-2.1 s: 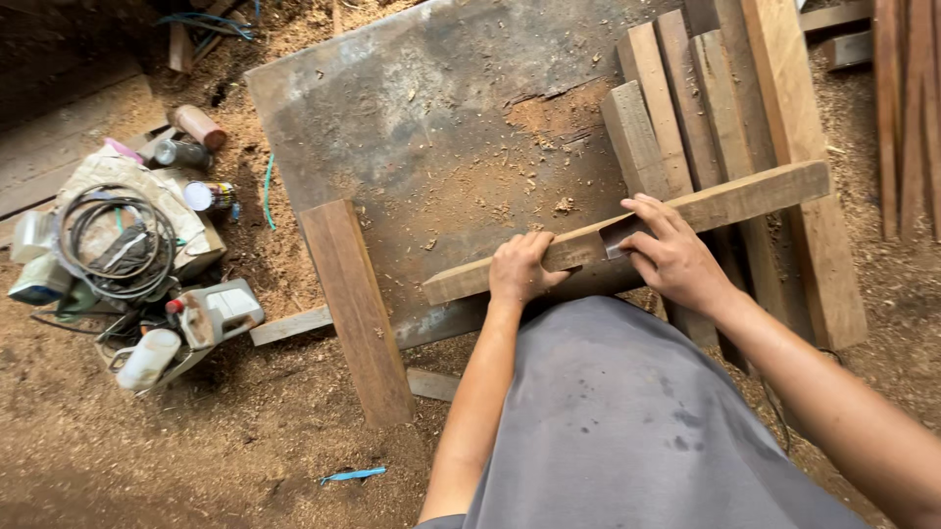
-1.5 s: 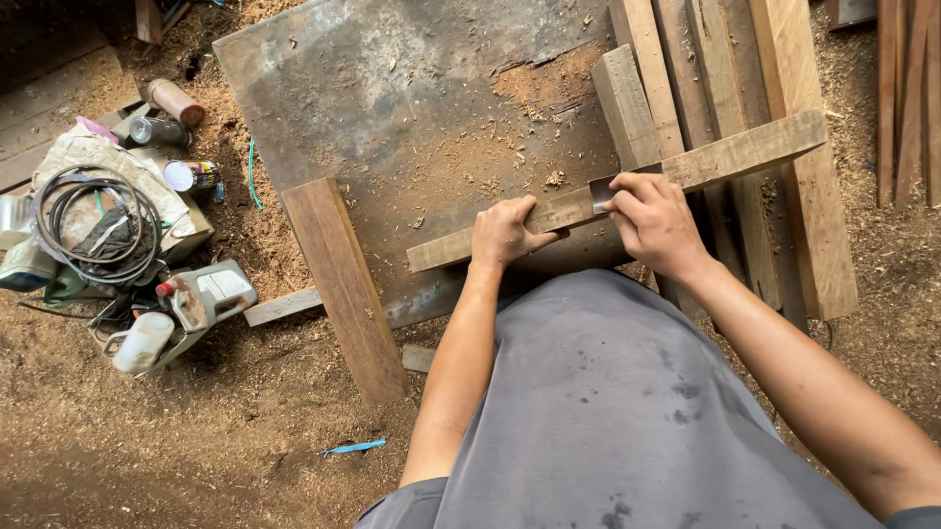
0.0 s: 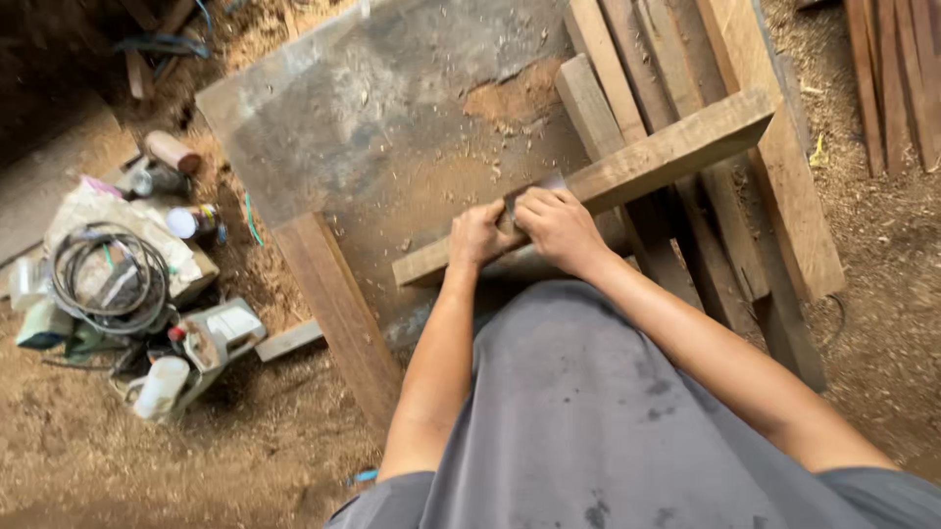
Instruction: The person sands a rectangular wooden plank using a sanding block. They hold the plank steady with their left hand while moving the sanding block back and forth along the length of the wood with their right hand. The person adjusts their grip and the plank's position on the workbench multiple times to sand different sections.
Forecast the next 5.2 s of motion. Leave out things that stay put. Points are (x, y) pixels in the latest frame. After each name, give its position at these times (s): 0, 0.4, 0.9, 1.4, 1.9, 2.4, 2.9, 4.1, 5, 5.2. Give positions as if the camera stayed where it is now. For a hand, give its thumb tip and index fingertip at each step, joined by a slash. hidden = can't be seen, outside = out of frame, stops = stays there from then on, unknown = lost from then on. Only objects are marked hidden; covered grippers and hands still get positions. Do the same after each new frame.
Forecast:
long narrow wooden plank: (585, 190) (587, 195) (575, 195) (591, 199) (572, 210) stops
dark folded sandpaper: (532, 198) (539, 205) (610, 160) (593, 202) (578, 212) (583, 201) (573, 211) (548, 206) (547, 229) (526, 224)
left hand: (529, 231)/(508, 212) (532, 238)/(509, 218) (524, 237)/(497, 222) (530, 249)/(525, 209) (528, 255)/(516, 207) (528, 249)/(517, 210) (529, 246)/(514, 212) stops
right hand: (539, 217)/(536, 215) (541, 226)/(539, 224) (607, 180)/(599, 179) (602, 219)/(607, 212) (585, 213)/(585, 221) (586, 206)/(596, 212) (581, 222)/(587, 224) (555, 223)/(559, 214) (553, 248)/(550, 234) (543, 245)/(511, 203)

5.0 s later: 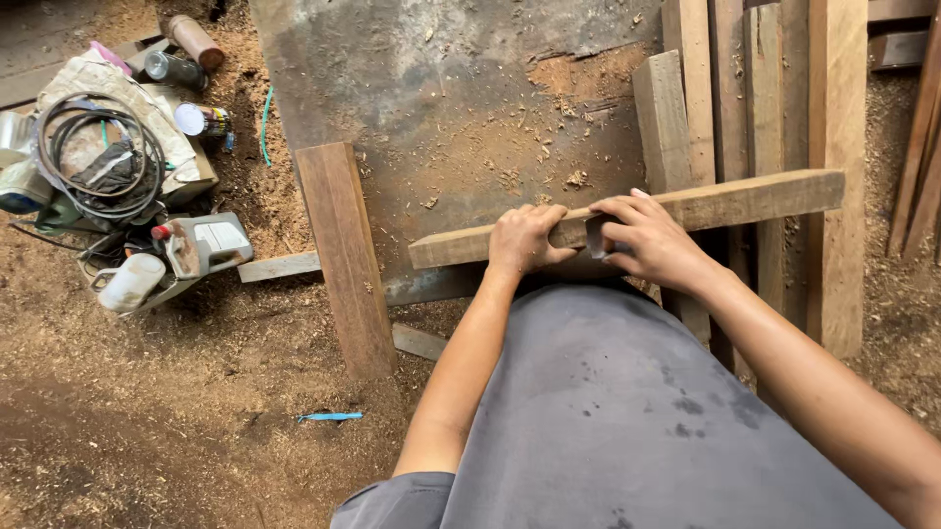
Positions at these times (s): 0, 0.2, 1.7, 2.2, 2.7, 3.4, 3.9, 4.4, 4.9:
dark folded sandpaper: (600, 235) (580, 225) (597, 223) (630, 214) (674, 224) (646, 240) (654, 245) (664, 226) (654, 225)
left hand: (568, 245)/(559, 210) (572, 239)/(560, 208) (548, 243)/(550, 203) (551, 248)/(549, 205) (587, 253)/(586, 206) (579, 246)/(583, 206) stops
right hand: (601, 256)/(603, 242) (591, 250)/(572, 200) (605, 249)/(588, 193) (630, 222)/(624, 199) (673, 232)/(673, 223) (637, 248)/(645, 238) (661, 257)/(656, 249) (667, 228)/(670, 224) (657, 225)/(645, 221)

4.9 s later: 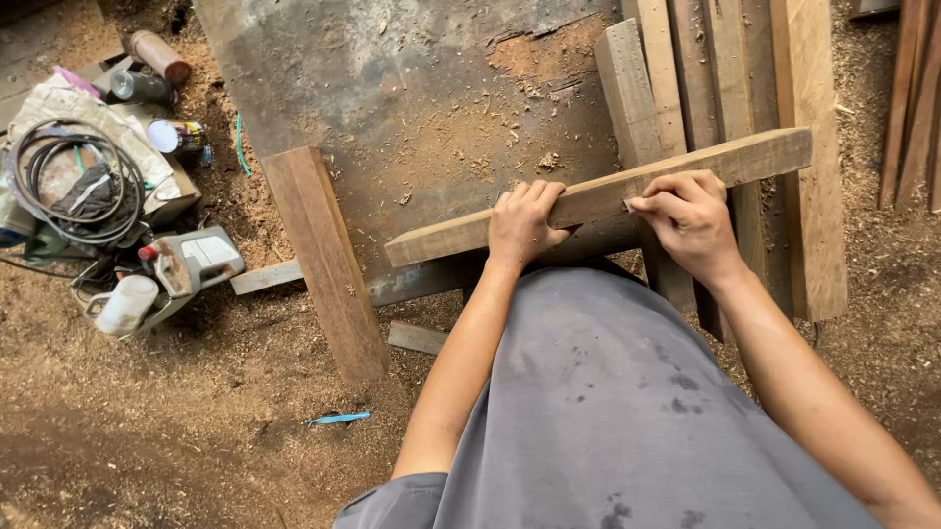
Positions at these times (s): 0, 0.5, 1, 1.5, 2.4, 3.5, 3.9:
dark folded sandpaper: (634, 206) (586, 207) (562, 211) (554, 206) (568, 204) (642, 187) (619, 189)
left hand: (565, 229)/(559, 191) (550, 230)/(545, 184) (539, 231)/(533, 192) (542, 224)/(530, 193) (539, 233)/(533, 194) stops
right hand: (637, 205)/(625, 203) (594, 208)/(585, 210) (572, 215)/(572, 212) (564, 209)/(562, 207) (576, 204)/(575, 200) (631, 187)/(638, 178) (612, 192)/(618, 179)

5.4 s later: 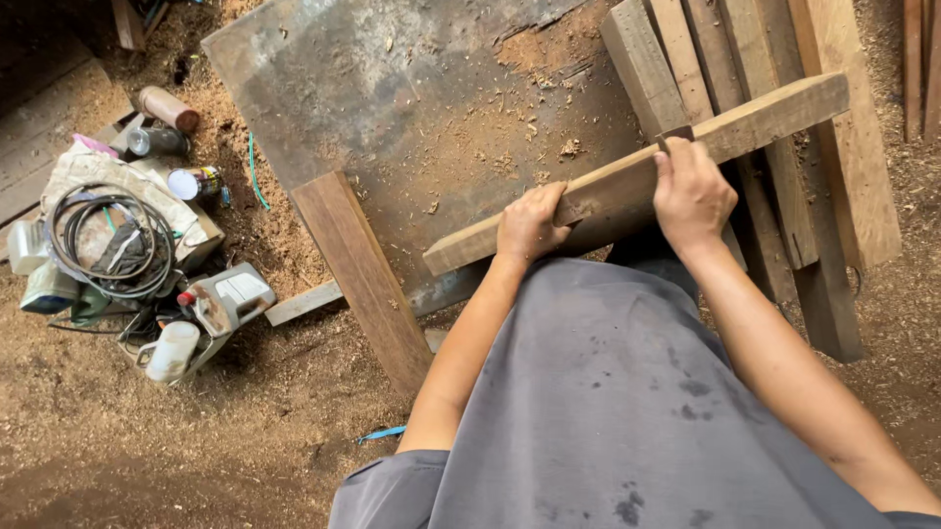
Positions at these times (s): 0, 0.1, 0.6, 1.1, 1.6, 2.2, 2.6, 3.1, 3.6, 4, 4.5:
dark folded sandpaper: (673, 141) (634, 158) (614, 173) (577, 191) (572, 197) (568, 203) (567, 206) (581, 195) (580, 197) (587, 198) (587, 207)
left hand: (565, 223)/(563, 186) (566, 223)/(563, 185) (564, 227)/(544, 184) (545, 228)/(533, 195) (552, 223)/(530, 192) (550, 229)/(529, 195) (557, 228)/(533, 190) (556, 224)/(532, 195) (556, 228)/(533, 193) (559, 226)/(536, 193) (570, 226)/(551, 180)
right hand: (649, 161)/(652, 163) (628, 181)/(625, 177) (616, 194)/(618, 181) (580, 204)/(568, 181) (580, 207)/(561, 181) (577, 207)/(561, 192) (568, 226)/(557, 184) (563, 211)/(565, 176) (596, 215)/(579, 213) (594, 220)/(586, 215) (603, 219)/(592, 217)

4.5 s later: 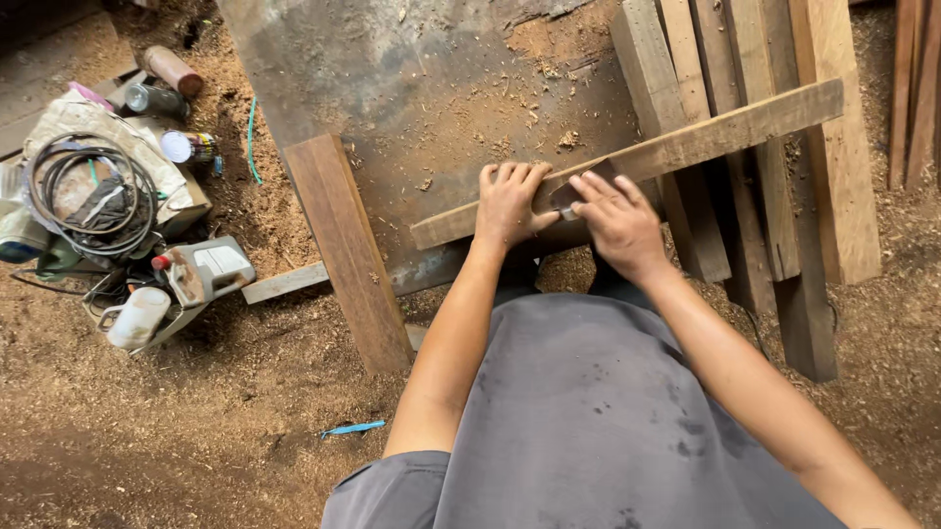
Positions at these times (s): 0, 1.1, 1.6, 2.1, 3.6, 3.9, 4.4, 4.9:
dark folded sandpaper: (578, 193) (643, 155) (654, 147) (639, 146) (557, 184) (615, 151) (564, 175) (567, 185)
right hand: (592, 206)/(582, 203) (648, 175)/(648, 172) (656, 169)/(658, 157) (626, 166)/(622, 162) (562, 204)/(554, 193) (594, 177)/(588, 172) (572, 192)/(561, 186) (568, 218)/(557, 214)

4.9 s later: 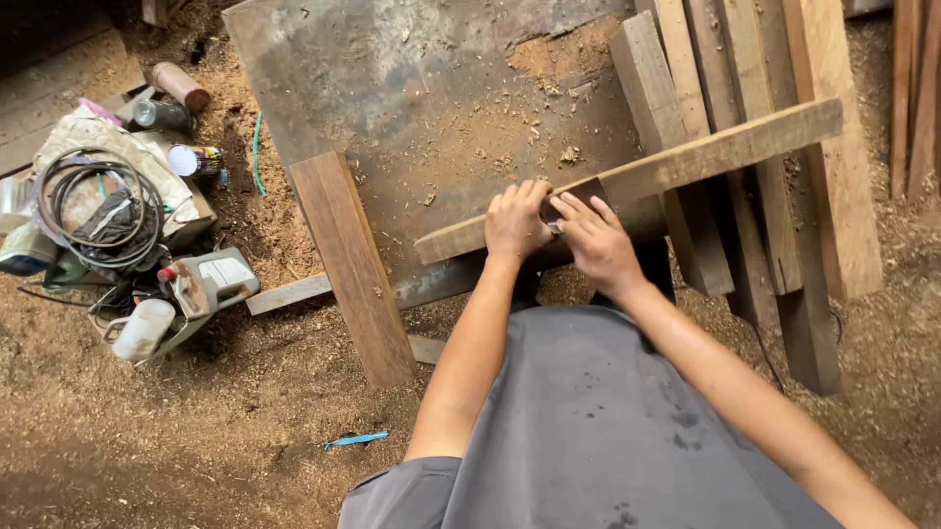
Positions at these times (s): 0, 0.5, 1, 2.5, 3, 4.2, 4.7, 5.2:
dark folded sandpaper: (572, 201) (594, 203) (655, 180) (669, 166) (646, 172) (584, 195) (626, 191) (664, 182)
right hand: (574, 233)/(563, 229) (606, 220)/(593, 213) (652, 204)/(648, 196) (653, 190)/(648, 179) (649, 193)/(657, 186) (589, 205)/(592, 199) (635, 198)/(638, 196) (656, 193)/(658, 194)

